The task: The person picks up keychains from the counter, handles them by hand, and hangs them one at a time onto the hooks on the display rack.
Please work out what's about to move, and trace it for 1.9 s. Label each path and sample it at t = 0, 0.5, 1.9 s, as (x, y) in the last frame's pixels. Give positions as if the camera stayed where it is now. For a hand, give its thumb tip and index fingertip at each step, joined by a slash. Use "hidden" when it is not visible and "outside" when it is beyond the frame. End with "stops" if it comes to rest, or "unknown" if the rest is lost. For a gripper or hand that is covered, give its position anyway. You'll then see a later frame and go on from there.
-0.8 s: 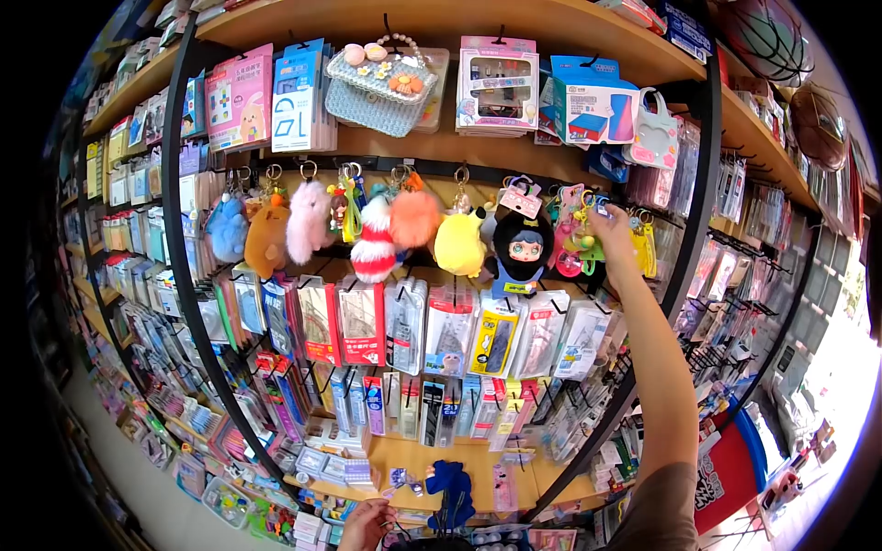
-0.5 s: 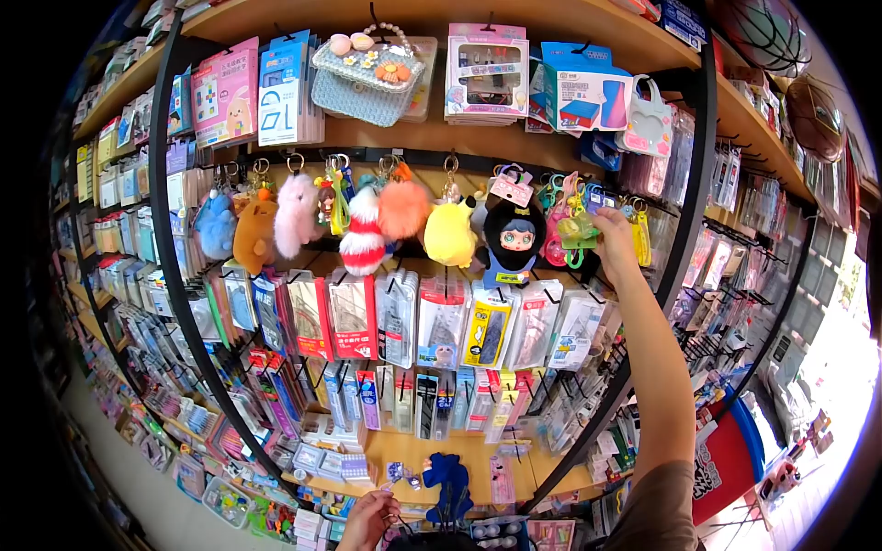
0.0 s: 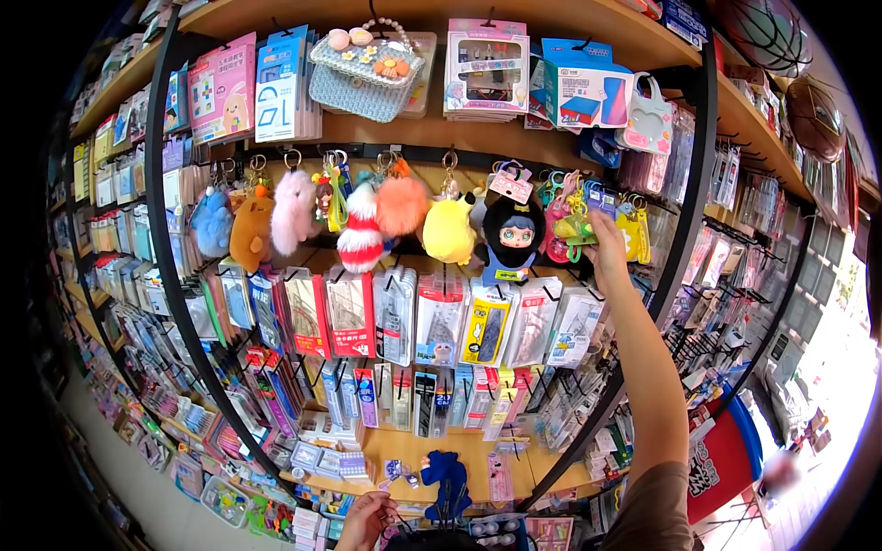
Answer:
green keychain with blue tag: (577, 225) (575, 222) (609, 210)
left hand: (379, 501)/(387, 498) (381, 500)/(389, 495) (353, 524)/(356, 524)
right hand: (595, 214)/(588, 211) (590, 202)/(589, 192) (446, 476)/(444, 474)

